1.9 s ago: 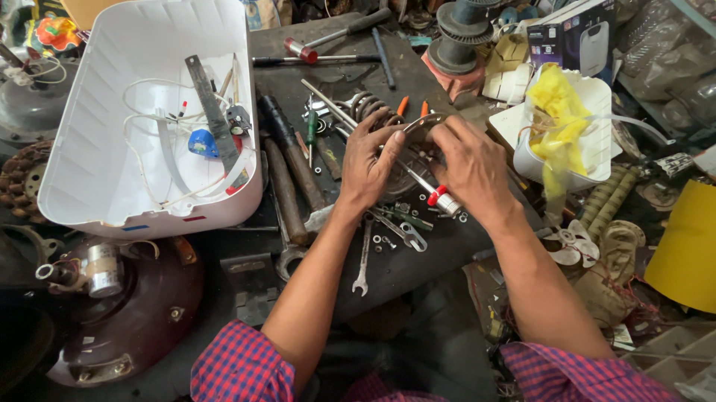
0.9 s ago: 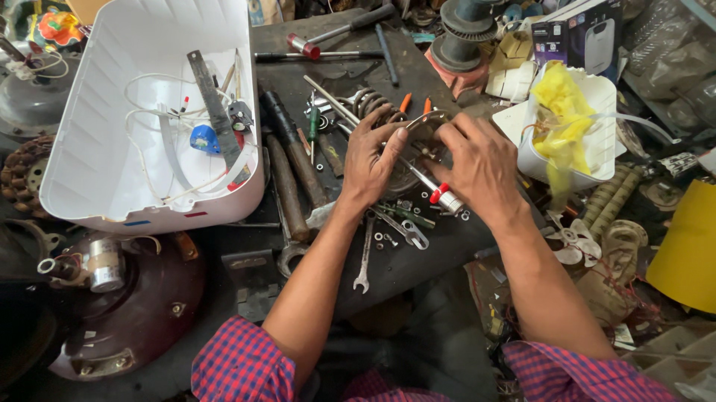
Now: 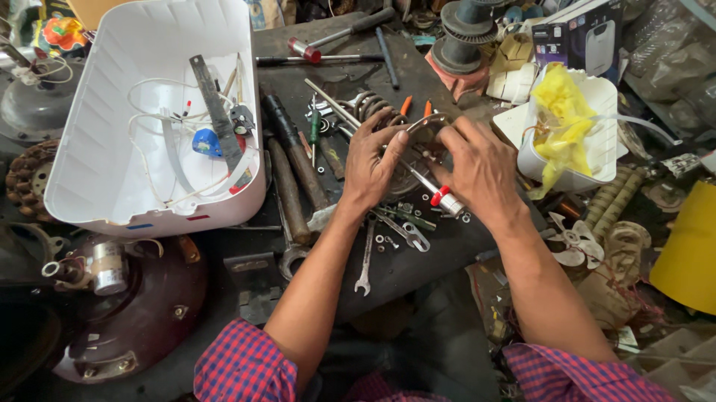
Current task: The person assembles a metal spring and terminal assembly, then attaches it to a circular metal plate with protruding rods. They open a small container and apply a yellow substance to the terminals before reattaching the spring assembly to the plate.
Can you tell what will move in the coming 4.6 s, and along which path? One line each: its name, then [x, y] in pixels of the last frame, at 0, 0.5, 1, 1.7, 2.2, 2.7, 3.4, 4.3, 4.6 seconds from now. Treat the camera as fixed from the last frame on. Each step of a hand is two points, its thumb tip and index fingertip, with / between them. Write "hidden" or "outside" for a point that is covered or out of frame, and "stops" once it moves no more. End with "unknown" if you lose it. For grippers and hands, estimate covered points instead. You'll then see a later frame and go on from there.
round metal plate with red and blue collared pipes: [414, 155] [416, 158] [416, 158] [416, 158] [417, 159] [411, 160] [439, 192] [447, 198] [441, 200]
coiled metal heating element: [375, 108] [375, 110] [376, 111] [377, 110] [377, 112] [370, 113] [420, 124] [423, 132] [419, 134]
left hand: [404, 135]/[408, 124] [406, 136]/[409, 125] [407, 136]/[409, 125] [406, 137]/[409, 127] [408, 139]/[410, 127] [391, 165]/[400, 132] [430, 195]/[458, 175] [436, 207]/[445, 182] [445, 213]/[441, 184]
right hand: [433, 163]/[443, 145] [438, 168]/[442, 144] [432, 164]/[443, 146] [434, 165]/[441, 146] [440, 165]/[446, 151] [457, 172]/[464, 162] [476, 106]/[457, 97] [423, 117]/[423, 96] [403, 121]/[417, 99]

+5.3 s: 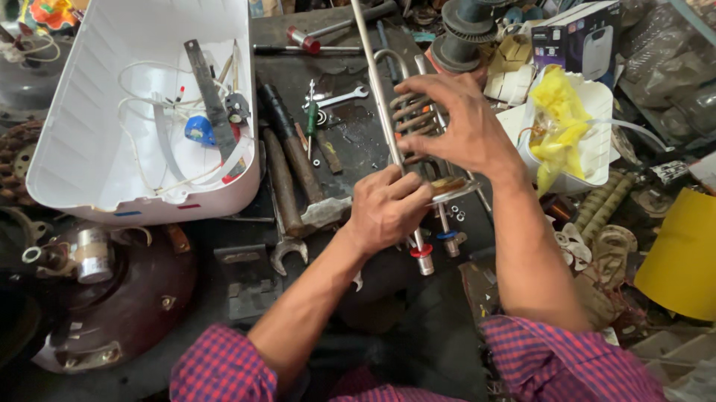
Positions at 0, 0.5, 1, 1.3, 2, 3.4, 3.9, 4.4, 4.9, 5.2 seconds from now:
round metal plate with red and blue collared pipes: [436, 193] [431, 196] [412, 162] [417, 148] [410, 154] [405, 151] [391, 141] [394, 149] [388, 152] [386, 150]
coiled metal heating element: [414, 123] [413, 122] [367, 115] [375, 106] [370, 114] [362, 110] [354, 99] [353, 99] [341, 93] [344, 92]
hammer with brown wooden handle: [281, 182] [281, 182] [281, 182] [281, 182] [275, 153] [384, 218] [505, 203] [480, 174] [458, 158] [512, 139]
left hand: [427, 201]/[424, 196] [423, 198]/[424, 177] [399, 155]/[400, 134] [395, 139]/[394, 121] [389, 140]/[386, 127] [379, 136]/[367, 121] [370, 121]/[361, 95] [371, 124]/[362, 93] stops
right hand: [400, 148]/[405, 89] [401, 136]/[404, 88] [477, 166]/[482, 141] [315, 268]/[307, 230] [277, 198]/[270, 170] [481, 283]/[449, 238] [518, 239]/[545, 200] [511, 199]/[515, 161] [505, 184]/[474, 147] [532, 169]/[545, 124]

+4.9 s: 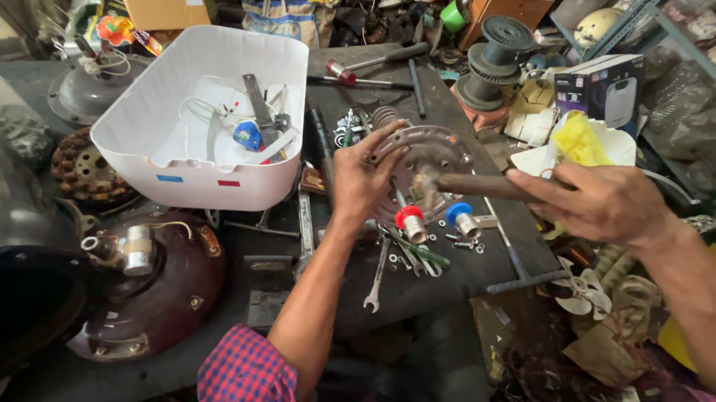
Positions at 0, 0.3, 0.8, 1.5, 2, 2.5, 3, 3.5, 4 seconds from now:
round metal plate with red and blue collared pipes: [420, 175] [418, 174] [431, 201] [446, 200] [446, 200] [456, 203] [447, 202] stops
coiled metal heating element: [386, 118] [389, 118] [403, 137] [416, 137] [425, 96] [572, 91] [617, 219] [507, 275] [466, 319]
hammer with brown wooden handle: [487, 186] [540, 172] [497, 186] [516, 212] stops
left hand: [407, 151]/[401, 119] [407, 150]/[401, 120] [423, 179]/[415, 165] [424, 184]/[417, 175] [423, 187]/[418, 176] [431, 187]/[428, 175] [463, 221]/[470, 191] [500, 336]/[469, 254] [433, 367]/[455, 322]
right hand: [535, 213]/[507, 176] [562, 201]/[577, 158] [512, 217]/[516, 180] [436, 153]/[430, 106] [433, 122]/[415, 69] [544, 139]/[630, 44] [584, 259]/[705, 190] [500, 334]/[614, 241] [511, 346]/[529, 263]

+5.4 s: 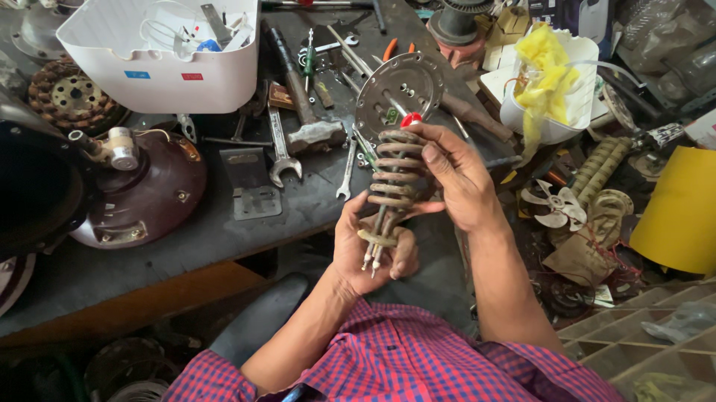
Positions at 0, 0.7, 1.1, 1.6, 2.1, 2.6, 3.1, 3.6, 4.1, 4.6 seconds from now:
left hand: [360, 191]/[437, 205] [360, 183]/[432, 203] [360, 184]/[414, 207] [361, 180]/[419, 202] [360, 178]/[423, 198] [357, 176]/[435, 194] [363, 175]/[442, 189] [365, 175]/[441, 187] [371, 179]/[439, 192] [363, 174]/[437, 193]
right hand: [428, 146]/[406, 130] [429, 151]/[412, 141] [425, 156]/[402, 138] [429, 157]/[407, 137] [422, 152]/[405, 135] [417, 136]/[413, 142] [421, 131]/[411, 129] [420, 208]/[409, 122] [428, 206]/[416, 116] [436, 205]/[418, 125]

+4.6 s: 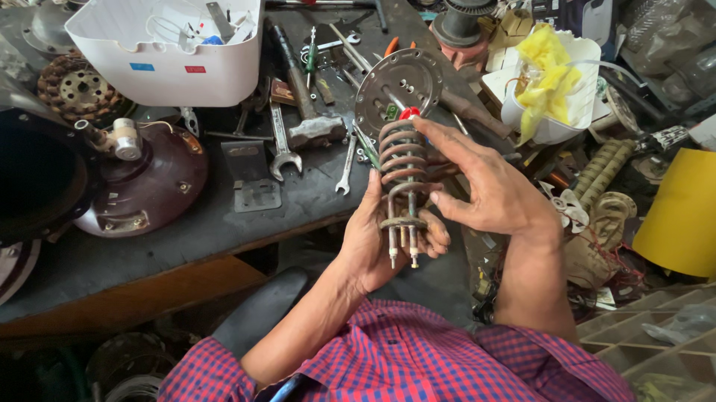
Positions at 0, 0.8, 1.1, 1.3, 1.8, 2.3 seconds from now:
coiled metal heating element: [404, 161] [399, 154] [385, 118] [362, 35] [350, 4] [374, 6]
left hand: [365, 169]/[439, 188] [364, 164]/[438, 182] [351, 126]/[418, 144] [354, 63]/[380, 73] [360, 27]/[328, 6] [362, 12]/outside
right hand: [437, 199]/[419, 118] [551, 164]/[515, 95] [485, 204]/[464, 178] [438, 236]/[433, 220] [432, 226]/[435, 221] [438, 226]/[437, 222]

